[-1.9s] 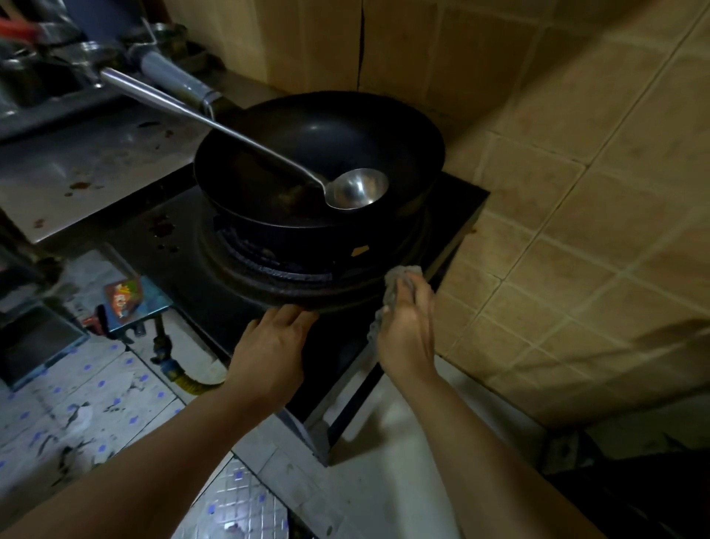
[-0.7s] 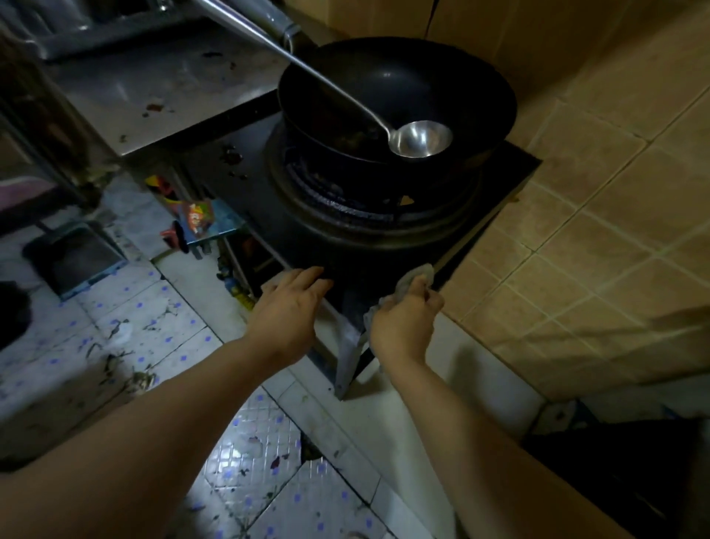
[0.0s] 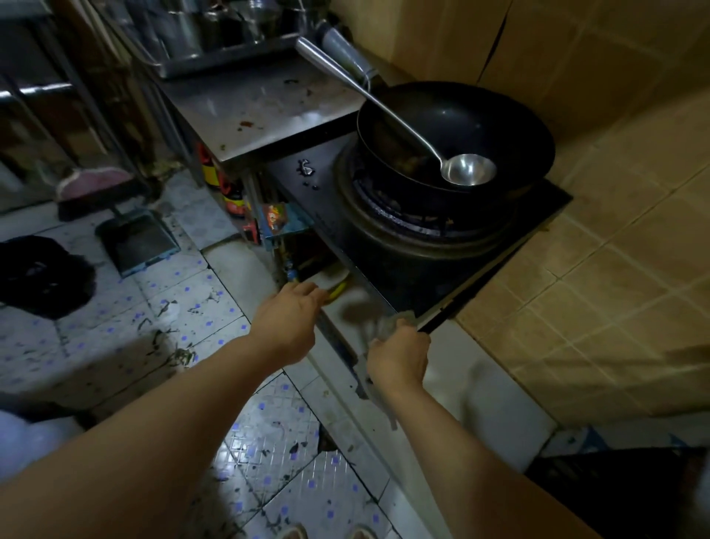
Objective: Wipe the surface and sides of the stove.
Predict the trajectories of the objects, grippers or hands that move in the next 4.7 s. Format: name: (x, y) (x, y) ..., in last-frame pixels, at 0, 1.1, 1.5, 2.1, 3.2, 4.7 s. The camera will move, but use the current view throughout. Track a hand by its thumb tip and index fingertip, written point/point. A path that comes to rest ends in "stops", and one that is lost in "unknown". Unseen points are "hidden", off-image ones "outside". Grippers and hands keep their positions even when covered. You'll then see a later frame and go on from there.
grey cleaning cloth: (394, 326) (295, 194) (298, 159) (304, 142) (315, 144) (335, 133)
left hand: (305, 314)/(330, 283) (204, 222)/(216, 184) (226, 181)/(229, 145) (242, 145)/(261, 136) (266, 162)/(289, 153) (257, 162)/(281, 153)
right hand: (380, 340)/(392, 324) (290, 206)/(295, 184) (294, 168)/(303, 147) (299, 143)/(312, 136) (307, 163)/(313, 138) (326, 154)/(328, 141)

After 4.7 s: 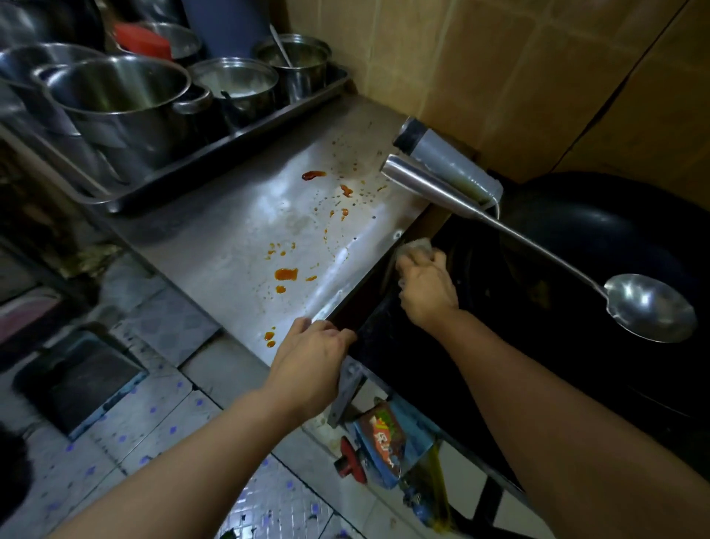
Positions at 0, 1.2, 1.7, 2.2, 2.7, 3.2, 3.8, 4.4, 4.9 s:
grey cleaning cloth: (413, 253) (351, 327) (379, 330) (485, 412) (508, 416) (441, 340) (453, 362) (660, 505) (447, 436)
left hand: (332, 350)/(361, 318) (303, 372)/(330, 363) (324, 368)/(348, 356) (396, 420)/(424, 372) (384, 399)/(401, 356) (379, 372)/(400, 338) (397, 405)/(414, 362) (440, 447)/(464, 408) (413, 438)/(424, 404)
right hand: (406, 287)/(401, 263) (351, 371)/(339, 349) (376, 393)/(368, 345) (494, 472)/(475, 432) (506, 468)/(494, 423) (423, 395)/(429, 341) (454, 417)/(446, 352) outside/(634, 490) (426, 493)/(431, 439)

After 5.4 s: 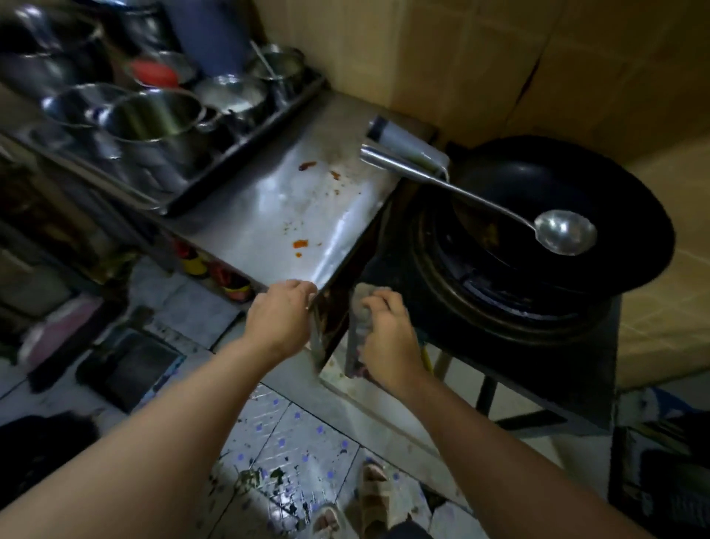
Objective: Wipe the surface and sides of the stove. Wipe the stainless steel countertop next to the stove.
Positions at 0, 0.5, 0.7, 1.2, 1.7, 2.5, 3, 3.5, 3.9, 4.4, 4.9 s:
grey cleaning cloth: (361, 313) (288, 248) (288, 219) (300, 164) (289, 176) (306, 224) (299, 256) (316, 248) (331, 221) (295, 245) (317, 272)
left hand: (304, 309)/(315, 285) (217, 282)/(216, 250) (221, 246)/(220, 218) (241, 188)/(245, 163) (234, 178)/(254, 166) (266, 199)/(293, 189) (260, 210)/(287, 197) (271, 206)/(299, 191) (273, 202)/(297, 190) (268, 208)/(292, 197) (268, 211)/(292, 198)
right hand: (374, 332)/(363, 298) (308, 269)/(292, 247) (303, 238)/(288, 219) (302, 173)/(301, 166) (286, 181)/(300, 167) (301, 228)/(319, 222) (286, 259)/(309, 256) (286, 252)/(315, 243) (307, 230)/(330, 219) (271, 259)/(291, 256) (290, 287)/(312, 272)

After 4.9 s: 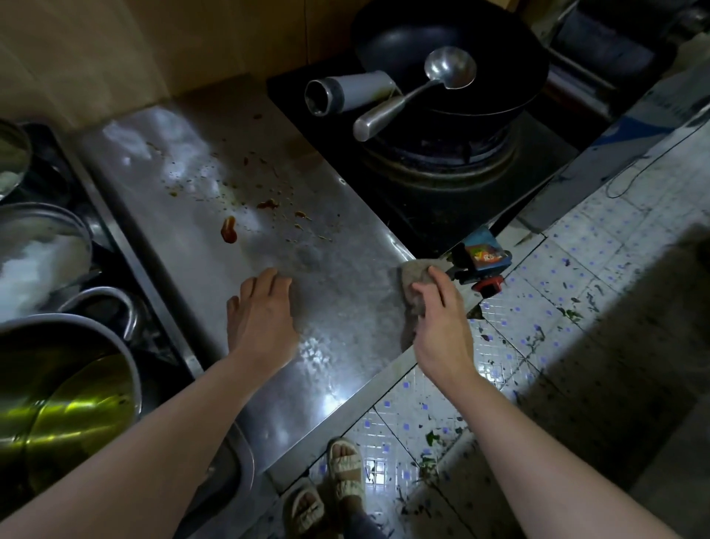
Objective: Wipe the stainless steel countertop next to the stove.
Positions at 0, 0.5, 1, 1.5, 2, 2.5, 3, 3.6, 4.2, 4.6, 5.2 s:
grey cleaning cloth: (419, 280) (349, 229) (314, 186) (269, 179) (213, 220) (255, 173) (246, 133) (226, 132) (185, 131) (145, 129) (170, 200)
left hand: (290, 313)/(286, 272) (267, 297)/(258, 257) (244, 274)/(218, 235) (221, 264)/(196, 235) (215, 262)/(193, 243) (215, 251)/(187, 221) (196, 222)/(168, 194) (187, 213)/(148, 190) (175, 215)/(143, 193) (181, 216)/(129, 192) (195, 236)/(142, 218)
right hand: (423, 318)/(414, 286) (352, 259)/(345, 233) (318, 213)/(313, 187) (268, 203)/(257, 184) (232, 261)/(207, 223) (262, 190)/(255, 172) (251, 155)/(241, 131) (241, 150)/(231, 142) (208, 149)/(185, 124) (169, 141)/(148, 124) (209, 205)/(170, 204)

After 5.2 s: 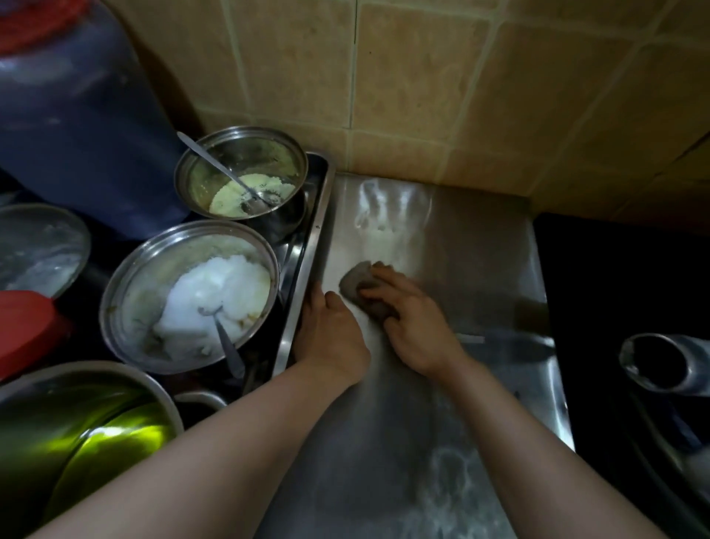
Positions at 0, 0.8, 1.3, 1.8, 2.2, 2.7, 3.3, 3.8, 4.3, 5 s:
grey cleaning cloth: (362, 287) (387, 400) (422, 464) (367, 525) outside outside (431, 414) (403, 340) (403, 348) (422, 328)
left hand: (355, 335)/(327, 283) (347, 410)/(337, 350) (350, 469)/(344, 410) (325, 526)/(331, 463) outside (319, 489)/(358, 507) (398, 379)/(393, 365) (337, 293)/(357, 290) (343, 344)/(368, 271) (371, 288)/(366, 276)
right hand: (391, 319)/(359, 286) (416, 454)/(389, 399) outside/(421, 466) outside/(369, 500) outside/(505, 535) outside (458, 373)/(454, 362) (467, 310)/(475, 299) (440, 372)/(448, 293) (471, 302)/(465, 309)

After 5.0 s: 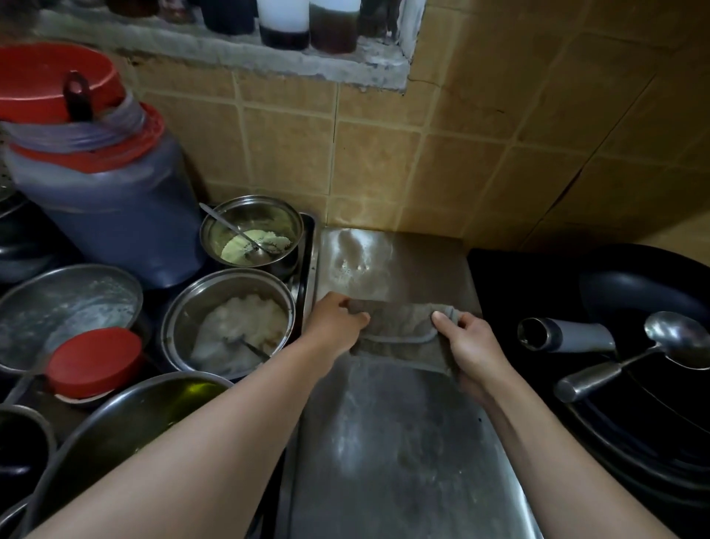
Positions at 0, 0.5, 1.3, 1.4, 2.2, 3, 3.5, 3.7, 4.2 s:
grey cleaning cloth: (401, 335) (424, 263) (428, 261) (445, 258) (398, 239) (355, 238) (329, 234) (330, 250) (332, 274)
left hand: (364, 309)/(358, 302) (353, 272)/(347, 245) (362, 274)/(366, 253) (367, 267)/(372, 245) (350, 258)/(348, 228) (329, 268)/(321, 241) (314, 278)/(312, 252) (314, 282)/(311, 257) (315, 296)/(312, 267)
right hand: (431, 314)/(427, 319) (423, 269)/(421, 258) (419, 277)/(427, 255) (433, 271)/(446, 255) (388, 257)/(390, 239) (363, 254)/(358, 232) (330, 240)/(322, 228) (326, 267)/(311, 258) (338, 293)/(322, 276)

